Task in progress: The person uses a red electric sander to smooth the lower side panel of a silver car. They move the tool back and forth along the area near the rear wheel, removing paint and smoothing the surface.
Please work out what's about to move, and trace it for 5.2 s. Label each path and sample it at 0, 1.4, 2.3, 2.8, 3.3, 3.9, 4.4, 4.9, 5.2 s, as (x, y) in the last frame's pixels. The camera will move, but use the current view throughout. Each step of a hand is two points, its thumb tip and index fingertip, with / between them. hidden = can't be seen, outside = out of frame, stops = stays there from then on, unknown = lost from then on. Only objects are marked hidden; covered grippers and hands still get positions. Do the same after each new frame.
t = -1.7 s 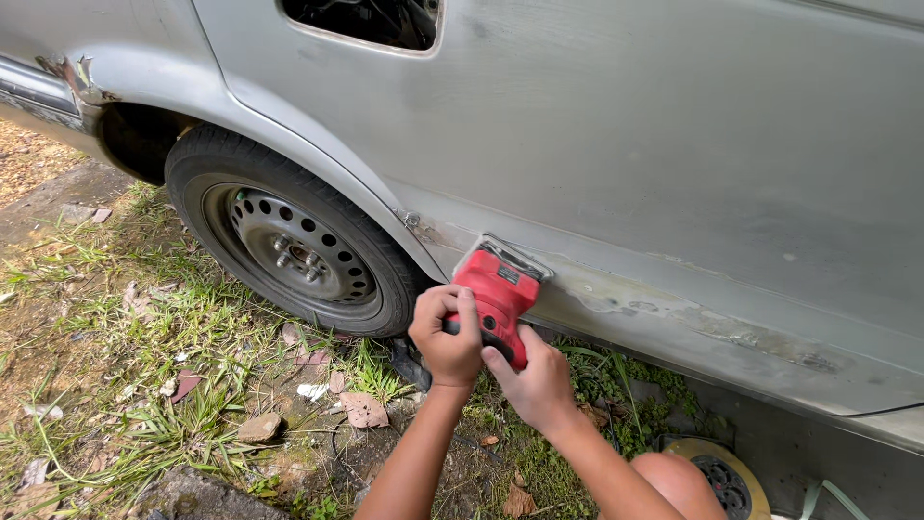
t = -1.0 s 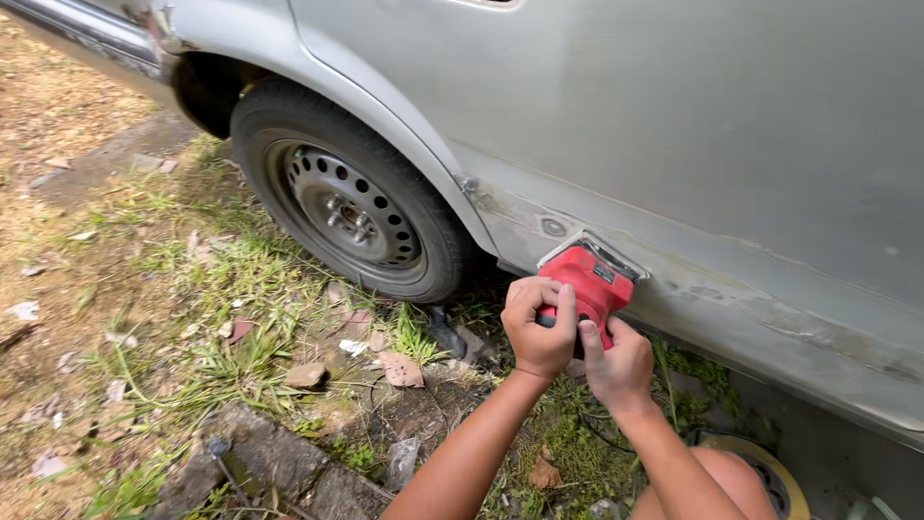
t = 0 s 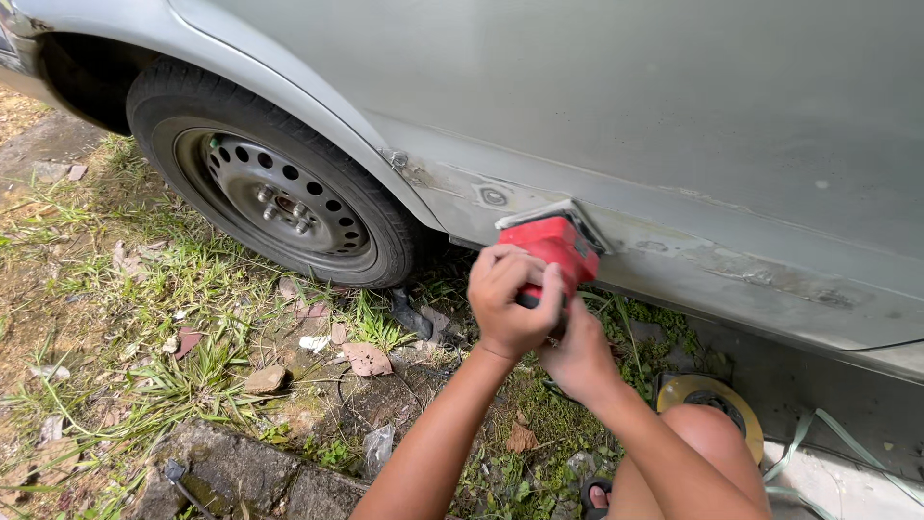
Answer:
red electric sander: (549, 253) (527, 264) (547, 251) (559, 250) (554, 259) (596, 284) (609, 286) (621, 295) (621, 290)
left hand: (553, 263)/(545, 291) (515, 266)/(511, 294) (554, 266)/(544, 296) (568, 269)/(558, 294) (577, 286)/(565, 310) (560, 284)/(551, 296) (591, 282)/(568, 294) (610, 290)/(587, 301) (611, 291)/(592, 300)
right hand: (540, 336)/(547, 307) (531, 333)/(537, 325) (561, 316)/(563, 317) (585, 337)/(588, 340) (561, 329)/(568, 335) (621, 357)/(633, 354) (642, 364)/(654, 354) (650, 380)/(656, 372) (647, 379)/(648, 372)

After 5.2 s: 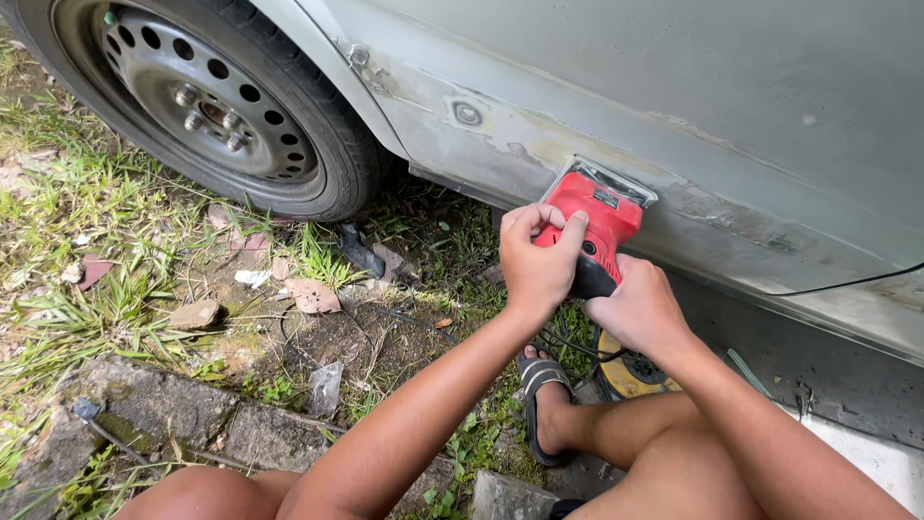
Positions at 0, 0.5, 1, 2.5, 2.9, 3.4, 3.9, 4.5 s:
left hand: (582, 220)/(561, 229) (572, 219)/(555, 232) (569, 215)/(550, 222) (558, 213)/(543, 218) stops
right hand: (608, 309)/(609, 303) (600, 307)/(605, 305) (588, 309)/(597, 306) (568, 307)/(581, 304) stops

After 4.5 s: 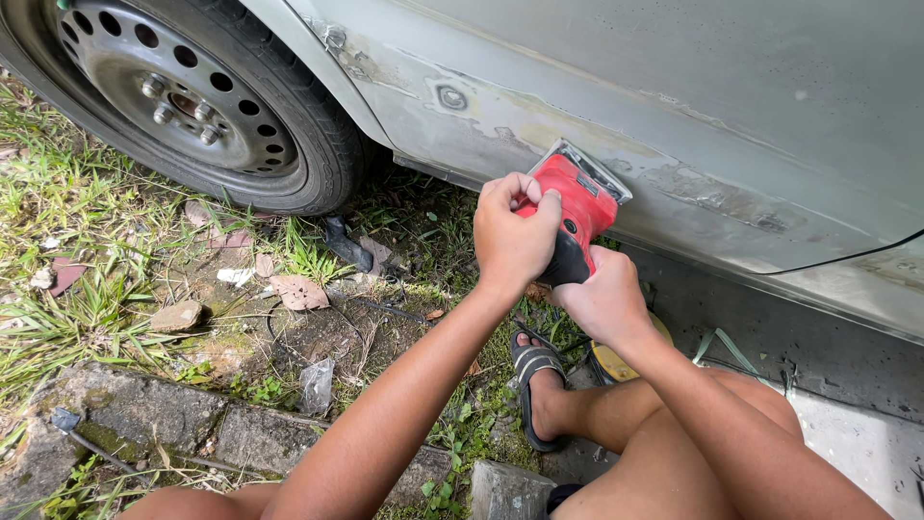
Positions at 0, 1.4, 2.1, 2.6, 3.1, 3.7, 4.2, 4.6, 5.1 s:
red electric sander: (575, 201) (517, 174) (543, 202) (548, 185) (548, 190) (548, 194) (580, 164) (564, 178) (554, 190)
left hand: (551, 197)/(536, 205) (492, 175)/(479, 199) (519, 200)/(505, 226) (522, 186)/(510, 215) (526, 193)/(514, 220) (542, 179)/(522, 213) (599, 206)/(592, 210) (572, 209)/(566, 219) (559, 214)/(551, 228)
right hand: (563, 292)/(575, 291) (542, 266)/(534, 254) (573, 279)/(573, 272) (572, 269)/(581, 265) (571, 272)/(581, 272) (574, 276)/(568, 273) (579, 251)/(601, 263) (576, 266)/(590, 263) (575, 274)/(586, 262)

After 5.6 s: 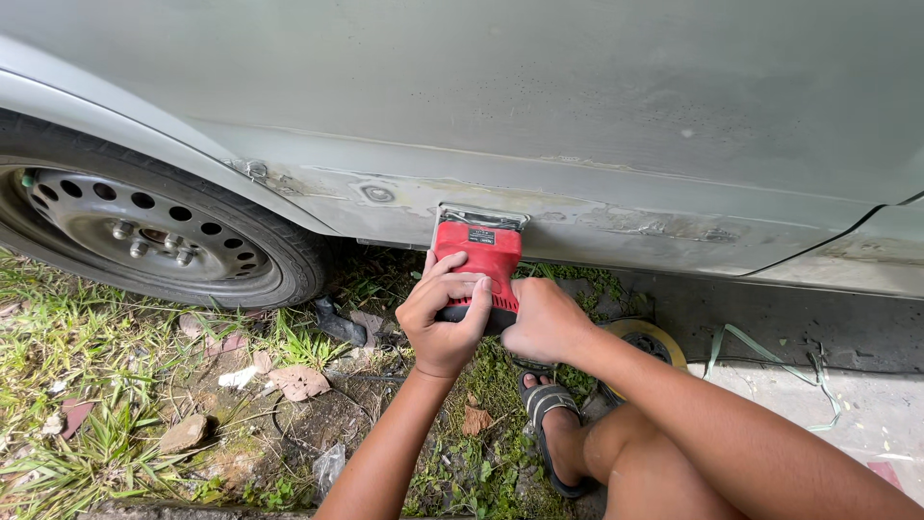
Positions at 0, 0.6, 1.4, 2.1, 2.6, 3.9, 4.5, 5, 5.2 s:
red electric sander: (476, 259) (453, 252) (462, 251) (473, 252) (469, 252) (470, 252) (471, 252) (512, 251) (537, 259)
left hand: (487, 279)/(482, 295) (464, 271)/(458, 288) (488, 271)/(480, 292) (499, 272)/(489, 292) (495, 272)/(487, 291) (495, 273)/(487, 293) (495, 273)/(487, 294) (526, 278)/(520, 297) (560, 288)/(553, 302)
right hand: (515, 333)/(525, 327) (485, 328)/(490, 329) (484, 333)/(487, 335) (493, 331)/(496, 333) (490, 331)/(493, 334) (491, 332)/(494, 334) (493, 334)/(497, 337) (548, 339)/(556, 331) (553, 350)/(559, 336)

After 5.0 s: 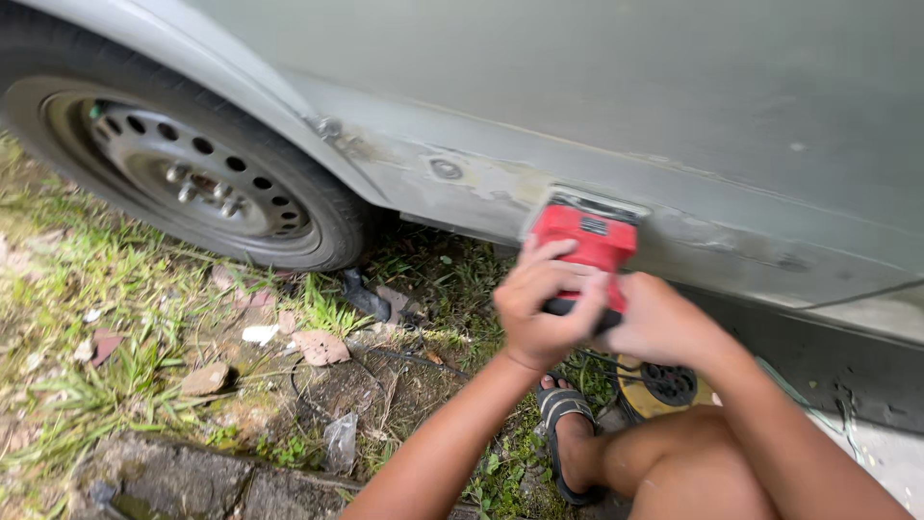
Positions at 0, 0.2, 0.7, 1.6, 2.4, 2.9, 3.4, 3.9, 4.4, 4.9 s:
red electric sander: (583, 246) (605, 257) (476, 242) (596, 218) (423, 225) (450, 231) (444, 232) stops
left hand: (599, 274)/(590, 293) (634, 290)/(624, 303) (449, 256)/(450, 264) (621, 256)/(608, 262) (379, 238)/(387, 245) (415, 237)/(418, 254) (409, 239)/(412, 256) stops
right hand: (605, 340)/(614, 334) (603, 353)/(611, 339) (496, 320)/(510, 312) (582, 322)/(594, 298) (454, 306)/(464, 279) (490, 310)/(486, 300) (483, 312)/(481, 302) (479, 313)/(477, 303) stops

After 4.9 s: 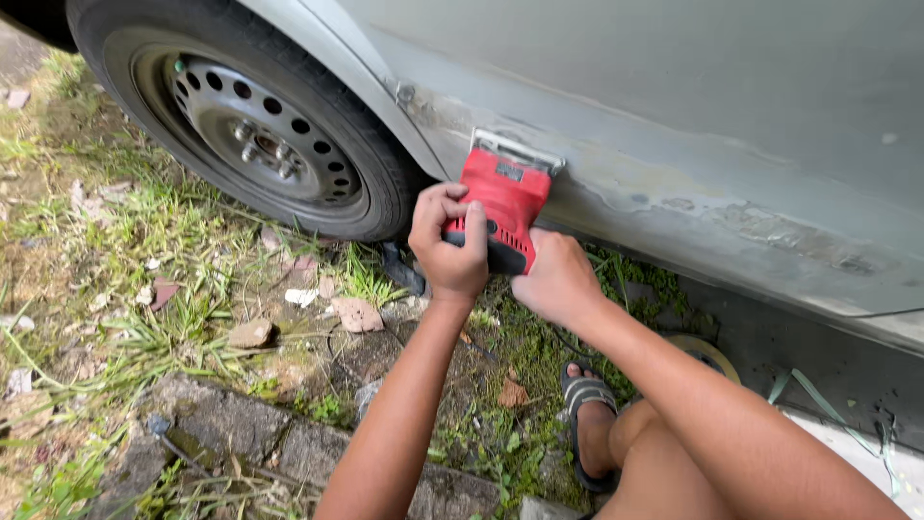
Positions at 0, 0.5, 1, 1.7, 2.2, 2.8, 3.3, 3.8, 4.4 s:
red electric sander: (502, 199) (499, 194) (496, 191) (536, 253) (547, 220) (588, 199) (466, 151) (720, 214) (618, 175)
left hand: (470, 202)/(469, 220) (468, 195)/(466, 214) (464, 188)/(463, 210) (518, 201)/(505, 239) (546, 204)/(548, 214) (567, 206)/(573, 221) (400, 141)/(415, 158) (748, 207)/(762, 203) (608, 153)/(609, 134)
right hand: (531, 283)/(525, 274) (525, 276)/(525, 272) (523, 272)/(524, 269) (550, 280)/(547, 276) (579, 287)/(587, 268) (603, 283)/(618, 271) (492, 240)/(500, 222) (725, 312)/(744, 309) (632, 274)/(632, 268)

